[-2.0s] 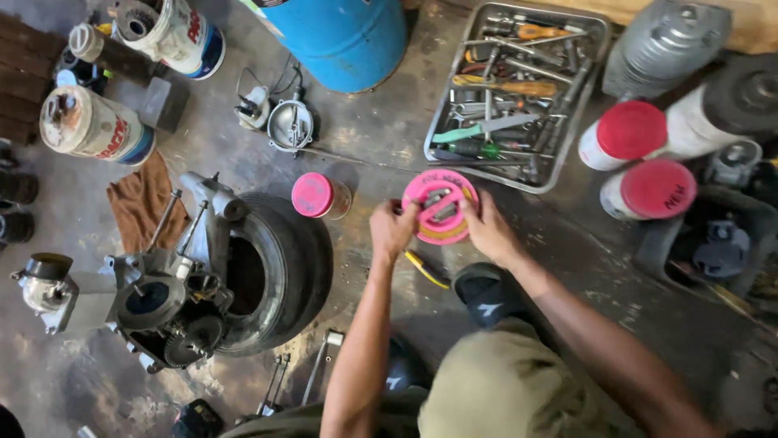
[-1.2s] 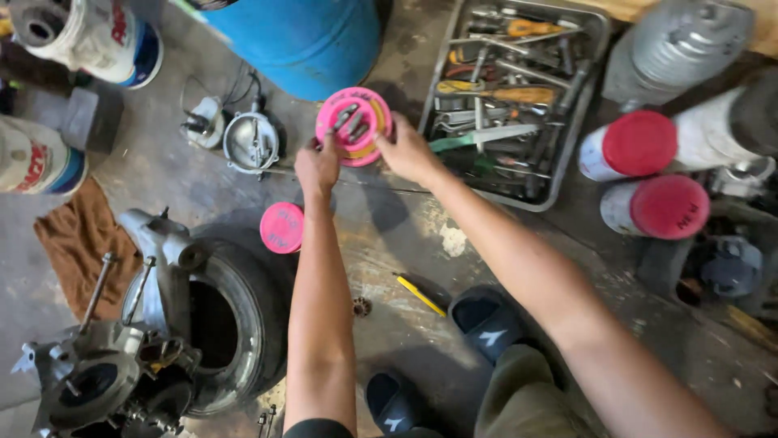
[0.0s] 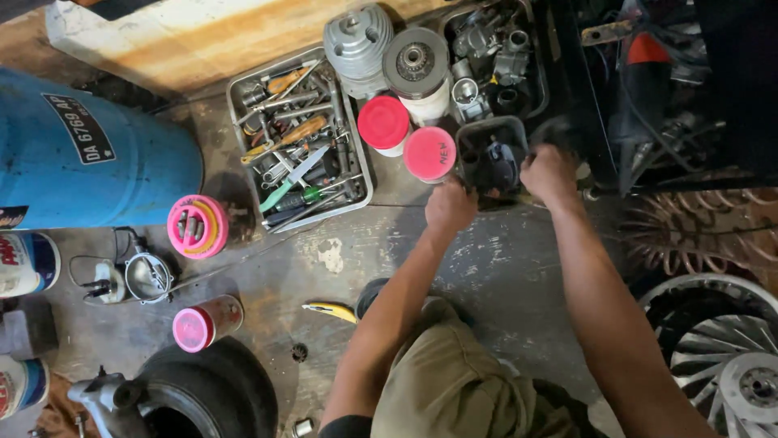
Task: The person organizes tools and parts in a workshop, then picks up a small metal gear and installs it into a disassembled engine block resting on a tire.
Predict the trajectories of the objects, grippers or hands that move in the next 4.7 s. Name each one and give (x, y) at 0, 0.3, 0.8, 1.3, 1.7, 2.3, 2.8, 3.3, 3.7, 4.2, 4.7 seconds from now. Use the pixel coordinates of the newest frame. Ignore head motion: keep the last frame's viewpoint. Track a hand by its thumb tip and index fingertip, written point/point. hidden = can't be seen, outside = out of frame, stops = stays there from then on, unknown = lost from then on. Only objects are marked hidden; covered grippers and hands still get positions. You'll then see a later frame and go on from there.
clear plastic parts tub: (492, 158) (496, 165) (494, 182) (474, 195) (427, 212) (288, 233) (281, 242) (277, 244) (264, 247) (275, 247) (276, 253)
metal oil pump with black cover: (501, 163) (501, 163) (500, 183) (481, 197) (437, 212) (308, 231) (271, 219) (304, 197) (307, 214) (294, 238) (300, 206)
small paintbrush with yellow handle: hidden hidden (513, 228) (499, 245) (460, 262) (390, 264) (328, 266) (329, 264) (312, 246) stops
left hand: (473, 190)/(457, 190) (475, 199)/(456, 187) (460, 211)/(450, 202) (443, 232)/(433, 222) (399, 258)/(389, 247) (289, 285)/(282, 283) (282, 293)/(277, 294) (279, 296)/(268, 290) (282, 293)/(277, 291) (297, 285)/(296, 288) (295, 289)/(291, 290)
right hand: (529, 163)/(531, 161) (531, 169)/(537, 169) (525, 193)/(536, 188) (506, 204)/(518, 198) (464, 219)/(465, 208) (315, 264)/(290, 216) (268, 274)/(205, 215) (291, 224)/(277, 214) (288, 239)/(266, 209) (273, 264)/(257, 239) (282, 240)/(284, 216)

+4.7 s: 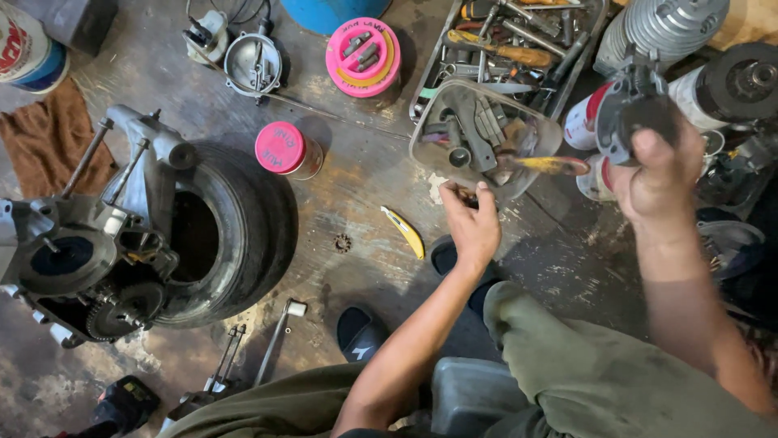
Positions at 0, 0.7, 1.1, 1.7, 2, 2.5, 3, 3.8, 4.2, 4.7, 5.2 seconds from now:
clear plastic parts tub: (481, 140) (474, 147) (415, 171) (406, 166) (399, 162) stops
metal oil pump with black cover: (635, 116) (479, 147) (419, 169) (407, 164) (399, 158) stops
small metal gear: (343, 242) (343, 242) (343, 242) (343, 242) (343, 242) (344, 248) (359, 205) (370, 184) (400, 173) (525, 160) (581, 171)
small paintbrush with yellow handle: (542, 164) hidden hidden (443, 166) (440, 159) stops
left hand: (482, 187)/(470, 185) (481, 196)/(468, 196) (421, 205)/(409, 206) (408, 199)/(401, 209) (359, 218)/(357, 226) (344, 259)/(332, 256) (362, 214)/(336, 207) (375, 199)/(360, 180) (427, 170)/(413, 162) (579, 172)/(566, 159) (638, 194)/(637, 160)
right hand: (640, 135)/(627, 112) (490, 178)/(485, 125) (459, 158)/(442, 129) (461, 187)/(448, 161) (465, 188)/(450, 166) (406, 215)/(389, 197) (441, 168)/(432, 148) (435, 185)/(424, 164) (493, 194)/(491, 168) (623, 228)/(620, 218) (659, 225)/(668, 204)

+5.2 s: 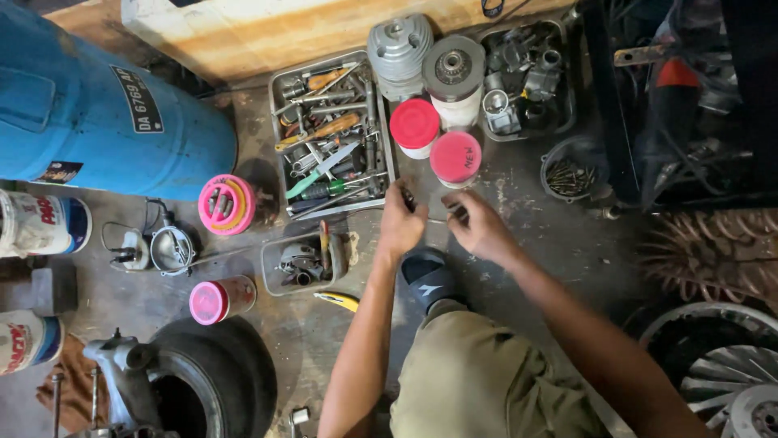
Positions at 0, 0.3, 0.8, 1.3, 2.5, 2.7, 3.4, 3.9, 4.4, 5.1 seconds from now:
small metal gear: (407, 198) (437, 166) (472, 139) (474, 139) (470, 140) hidden hidden hidden hidden hidden
silver carburetor with round opening: (500, 112) (500, 112) (500, 112) (500, 112) (555, 78) (524, 140) (504, 139) (497, 144) (502, 142) (506, 141)
dark gray carburetor: (543, 77) (543, 77) (543, 77) (543, 77) (543, 77) (543, 77) (532, 69) (557, 75) (545, 74) (526, 73)
silver carburetor with square bowl: (509, 54) (509, 54) (509, 54) (509, 54) (509, 54) (509, 54) (509, 54) (509, 54) (509, 54) (551, 25)
left hand: (423, 208)/(412, 183) (450, 178)/(435, 160) (483, 149)/(463, 125) (481, 167)/(464, 113) (481, 168)/(464, 115) (512, 183)/(507, 103) (517, 167)/(504, 94) (510, 180)/(498, 99) (512, 169)/(499, 99) (518, 171)/(501, 100)
right hand: (452, 219)/(446, 202) (461, 215)/(460, 199) (494, 191)/(496, 176) (519, 125)/(511, 128) (552, 78)/(570, 69) (527, 143)/(543, 128) (525, 78)/(556, 27) (537, 86)/(587, 53) (515, 76)/(545, 14) (551, 20)/(571, 0)

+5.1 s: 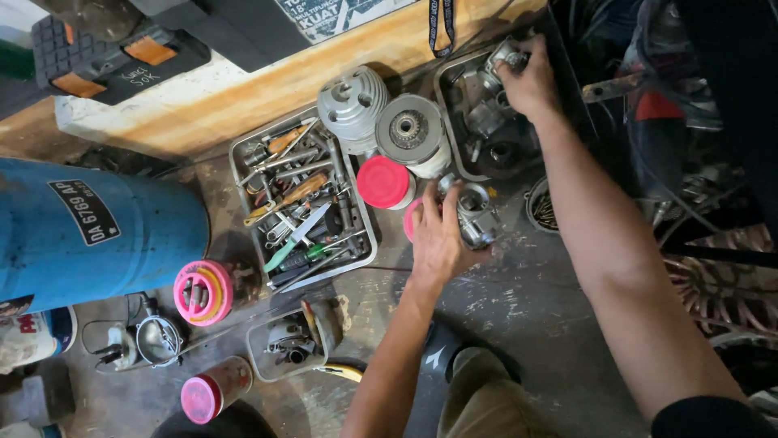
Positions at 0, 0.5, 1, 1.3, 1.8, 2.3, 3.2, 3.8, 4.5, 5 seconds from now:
small metal gear: hidden hidden hidden hidden (432, 225) (428, 225) (428, 233) (431, 229) (389, 249) (293, 366)
silver carburetor with round opening: (473, 213) (482, 208) (481, 205) (491, 193) (447, 89) (448, 94) (455, 116) (455, 116) (455, 116) hidden
silver carburetor with square bowl: (506, 61) (488, 66) (483, 80) (483, 80) (483, 80) (483, 80) hidden hidden hidden hidden
left hand: (489, 250)/(456, 183) (493, 250)/(470, 180) (491, 248)/(474, 174) (488, 251)/(466, 180) (429, 238)/(427, 208) (429, 236)/(419, 209) (429, 245)/(415, 220) (444, 234)/(425, 217) (408, 256)/(385, 241) (316, 377)/(302, 351)
right hand: (502, 67)/(520, 45) (481, 83)/(488, 39) (480, 201)/(483, 174) (491, 199)/(497, 170) (444, 94)/(448, 72) (440, 100)/(449, 71) (494, 89)/(496, 76) (454, 68)/(445, 50) (483, 121)/(488, 108) (305, 380)/(290, 353)

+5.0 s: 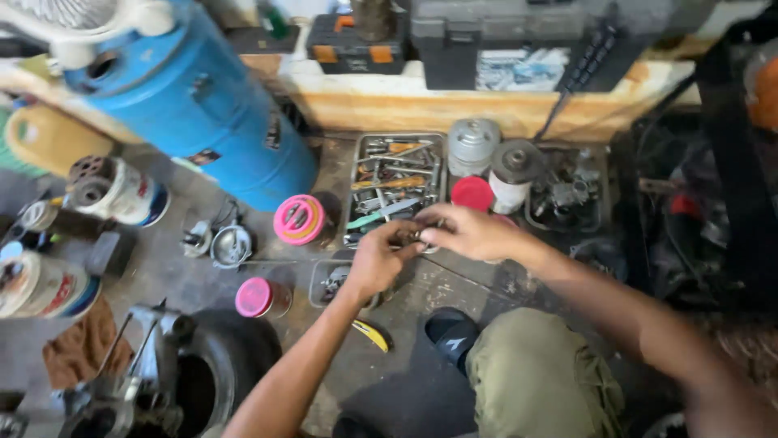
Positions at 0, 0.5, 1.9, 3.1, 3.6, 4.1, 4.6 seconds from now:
small metal gear: (410, 237) (242, 366) outside outside outside outside outside
left hand: (422, 252)/(419, 230) (242, 366)/(237, 334) outside/(206, 437) outside outside outside outside
right hand: (426, 238)/(416, 223) (237, 325)/(205, 319) outside (227, 429)/(189, 432) (227, 437)/(194, 435) (230, 437)/(196, 434) (243, 424)/(206, 431)

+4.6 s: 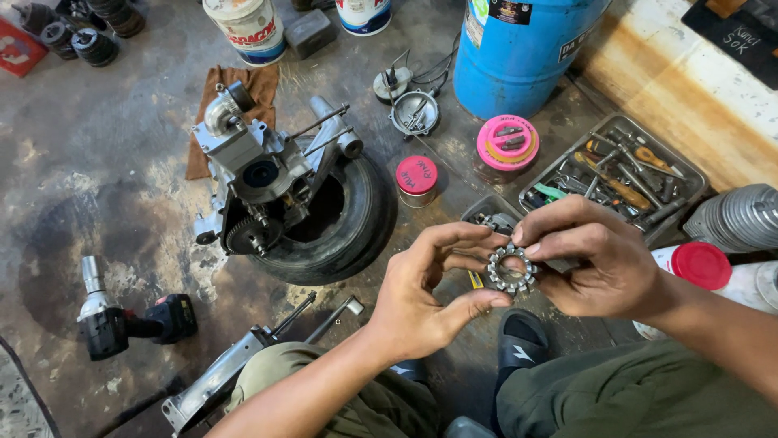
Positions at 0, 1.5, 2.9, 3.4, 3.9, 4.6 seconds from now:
small metal gear: (512, 268) (491, 236) (494, 239) (496, 250) (494, 253) (496, 261)
left hand: (502, 306)/(482, 231) (477, 262)/(470, 230) (501, 271)/(460, 229) (496, 277)/(454, 237) (498, 289)/(450, 235) (512, 289)/(476, 240)
right hand: (525, 269)/(538, 251) (501, 257)/(499, 215) (481, 262)/(499, 221) (488, 271)/(505, 251) (493, 280)/(513, 239) (494, 286)/(512, 238)

